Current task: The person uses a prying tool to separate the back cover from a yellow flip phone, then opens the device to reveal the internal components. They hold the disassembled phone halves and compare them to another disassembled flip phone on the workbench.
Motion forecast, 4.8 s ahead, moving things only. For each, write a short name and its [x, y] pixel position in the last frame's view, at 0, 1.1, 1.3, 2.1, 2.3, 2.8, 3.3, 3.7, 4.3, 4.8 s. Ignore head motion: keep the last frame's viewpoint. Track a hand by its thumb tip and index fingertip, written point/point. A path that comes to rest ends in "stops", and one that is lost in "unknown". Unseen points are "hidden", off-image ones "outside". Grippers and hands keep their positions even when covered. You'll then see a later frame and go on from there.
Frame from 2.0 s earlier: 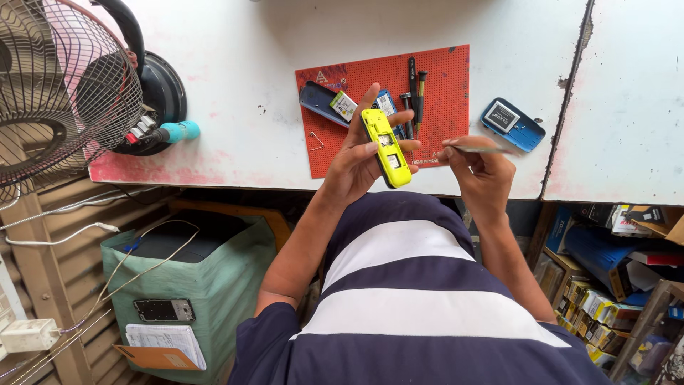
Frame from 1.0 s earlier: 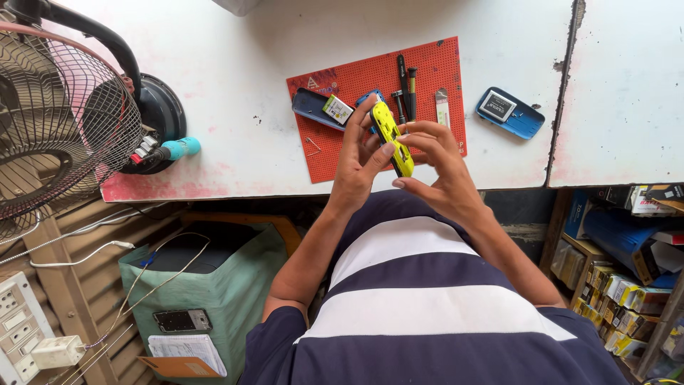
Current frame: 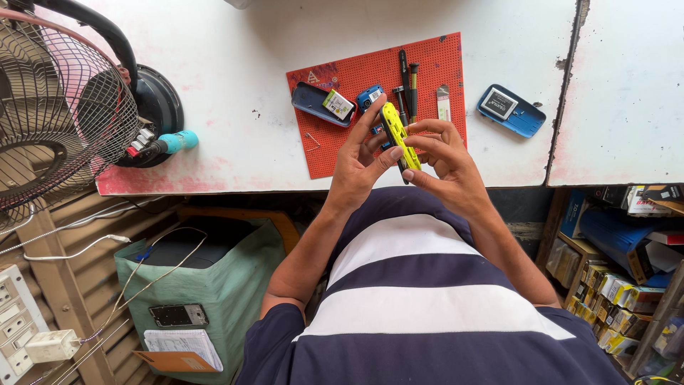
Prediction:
yellow phone back housing: [401, 137] [424, 126] [445, 110] [438, 106] stops
dark phone front housing with keypad: [392, 141] [380, 137] [378, 138] [385, 136] [391, 139] [406, 127] [388, 122] [390, 127] [408, 151] [396, 183]
phone circuit board with screen: hidden [380, 135] [378, 136] [385, 135] [391, 138] [406, 125] [389, 120] [393, 125] [410, 151] [398, 182]
left hand: [398, 153]/[382, 101] [363, 128]/[372, 92] [362, 128]/[369, 90] [369, 127]/[377, 89] [374, 130]/[383, 95] [387, 150]/[382, 107] [382, 140]/[374, 100] [386, 147]/[376, 98] [414, 182]/[402, 115] [403, 209]/[394, 149]
right hand: [405, 177]/[402, 145] [447, 143]/[432, 124] [462, 128]/[451, 109] [418, 159]/[412, 141] [410, 160]/[404, 139] [428, 141]/[419, 124] [400, 168]/[396, 157] [405, 169]/[405, 161] [416, 147]/[409, 123] [405, 175]/[401, 156]

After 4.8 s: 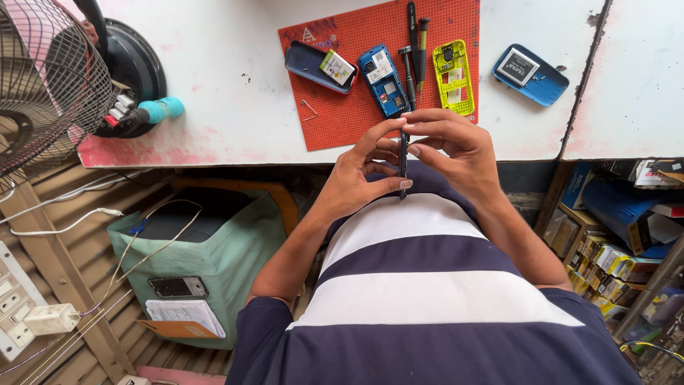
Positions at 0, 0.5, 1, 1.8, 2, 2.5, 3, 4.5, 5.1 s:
dark phone front housing with keypad: [403, 158] [399, 163] [398, 163] [390, 132] [386, 128] [379, 120] [379, 121] [387, 133] [387, 135]
phone circuit board with screen: [405, 157] [405, 160] [407, 159] [444, 132] [448, 130] [453, 124] stops
left hand: [410, 187]/[402, 120] [409, 190]/[400, 125] [404, 189]/[396, 124] [379, 145]/[379, 83] [374, 140]/[375, 81] [367, 133]/[363, 72] [365, 136]/[362, 71] [372, 153]/[371, 77] [372, 154]/[371, 78]
right hand: [414, 150]/[409, 129] [410, 153]/[408, 132] [413, 151]/[411, 132] [474, 100]/[463, 82] [478, 95]/[468, 77] [485, 91]/[475, 73] stops

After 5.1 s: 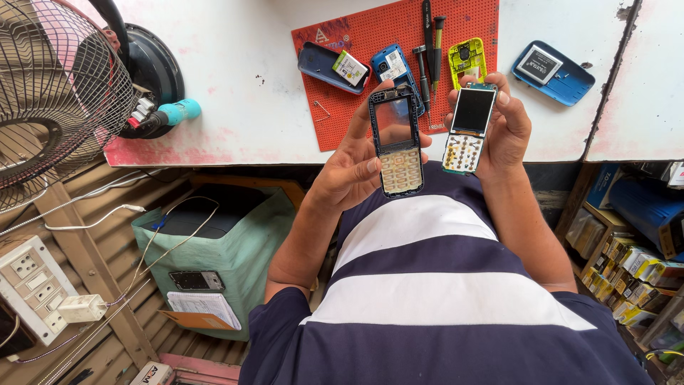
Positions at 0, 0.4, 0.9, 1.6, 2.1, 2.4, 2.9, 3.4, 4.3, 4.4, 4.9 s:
dark phone front housing with keypad: [397, 142] [396, 143] [395, 145] [391, 146] [390, 149] [391, 149] [394, 146] [394, 130] [347, 86] [347, 79] [343, 56]
phone circuit board with screen: [469, 129] [470, 129] [469, 128] [467, 127] [467, 127] [468, 127] [468, 129] [474, 128] [542, 93] [549, 92] [568, 90]
left hand: [381, 161]/[381, 84] [379, 164]/[379, 86] [378, 164]/[380, 87] [378, 169]/[377, 79] [376, 175]/[378, 85] [378, 174]/[380, 85] [380, 170]/[381, 82] [392, 151]/[377, 75] [361, 95]/[325, 64] [355, 93]/[325, 66] [381, 102]/[348, 77]
right hand: [500, 98]/[490, 79] [500, 97]/[489, 83] [498, 95]/[488, 82] [497, 94]/[486, 81] [496, 95]/[486, 80] [497, 96]/[487, 81] [499, 96]/[489, 83] [509, 95]/[499, 76] [593, 97]/[619, 70] [604, 98]/[632, 73] [614, 112]/[651, 97]

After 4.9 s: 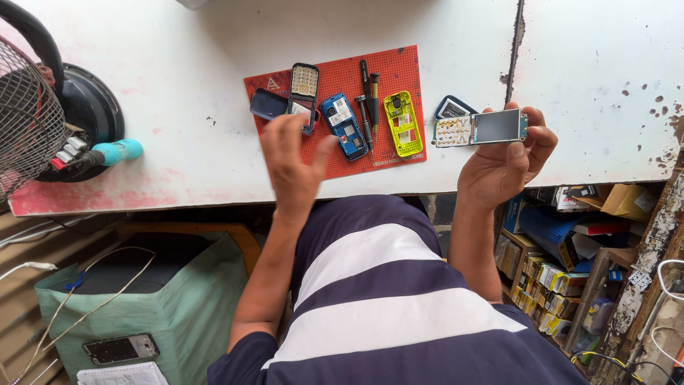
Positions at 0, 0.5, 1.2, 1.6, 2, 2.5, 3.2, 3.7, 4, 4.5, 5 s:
phone circuit board with screen: [480, 128] [469, 131] [468, 132] [469, 132] [468, 132] [460, 134] [459, 127] [443, 41] [441, 40] [465, 49] [467, 55]
left hand: [336, 138]/[306, 116] [431, 181]/[424, 123] [431, 183]/[428, 128] [415, 164]/[417, 124] [377, 128]/[407, 119] [419, 155]/[430, 128] [361, 127]/[393, 110] [381, 170]/[375, 166] [377, 169]/[373, 165] stops
right hand: [512, 144]/[533, 133] [499, 146]/[523, 133] [499, 146]/[523, 133] [497, 145]/[524, 133] [496, 145]/[519, 134] [490, 147]/[510, 135] [488, 139]/[509, 128] [452, 66]/[482, 62] [452, 66]/[480, 62] [480, 78]/[510, 75] [480, 87]/[512, 83]

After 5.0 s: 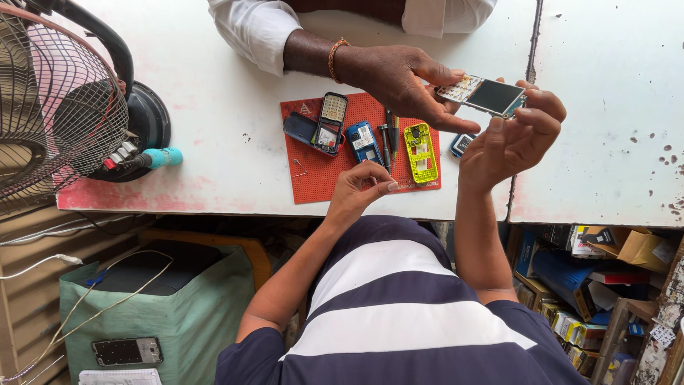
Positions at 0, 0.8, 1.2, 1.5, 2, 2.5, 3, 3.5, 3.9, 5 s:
phone circuit board with screen: [481, 93] [492, 94] [512, 102] [518, 112] [505, 133] [497, 133] [502, 134] [505, 136] [513, 139] [490, 140]
left hand: [397, 186]/[394, 184] [398, 186]/[395, 186] [398, 186]/[394, 186] [399, 187]/[394, 187] [393, 179]/[389, 168] outside outside outside [311, 289]/[422, 233] [428, 221]/[414, 167]
right hand: [492, 121]/[521, 119] [501, 122]/[530, 123] [523, 131]/[553, 134] [531, 137]/[556, 142] [534, 148]/[553, 142] [528, 149]/[548, 141] [531, 152]/[551, 144] [533, 154]/[555, 144] [540, 155]/[561, 148] [522, 154]/[544, 138]

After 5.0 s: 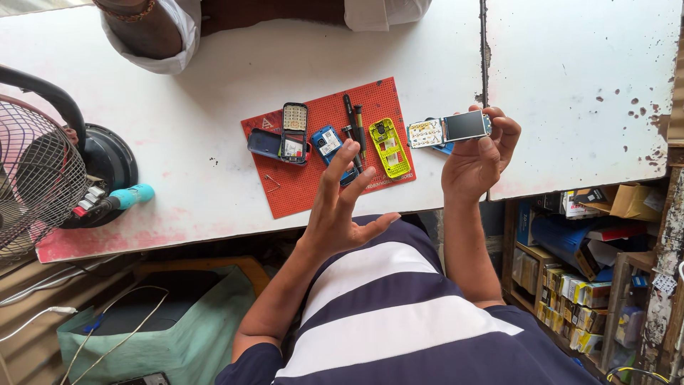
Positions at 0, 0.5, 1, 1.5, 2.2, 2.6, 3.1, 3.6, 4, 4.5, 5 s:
phone circuit board with screen: [449, 129] [441, 131] [440, 133] [437, 134] [439, 131] [439, 134] [415, 141] [408, 146] stops
left hand: [398, 221]/[371, 172] [417, 180]/[410, 137] [381, 206]/[387, 143] [385, 234]/[384, 220] [398, 259]/[407, 236] [390, 202]/[379, 194] [395, 157]/[387, 148] [395, 163]/[393, 140] [394, 166]/[387, 133] stops
right hand: [482, 139]/[501, 120] [473, 141]/[491, 121] [471, 142]/[489, 124] [469, 142]/[487, 123] [471, 141]/[488, 122] [470, 143]/[487, 124] [441, 152]/[463, 135] [432, 158]/[453, 141] stops

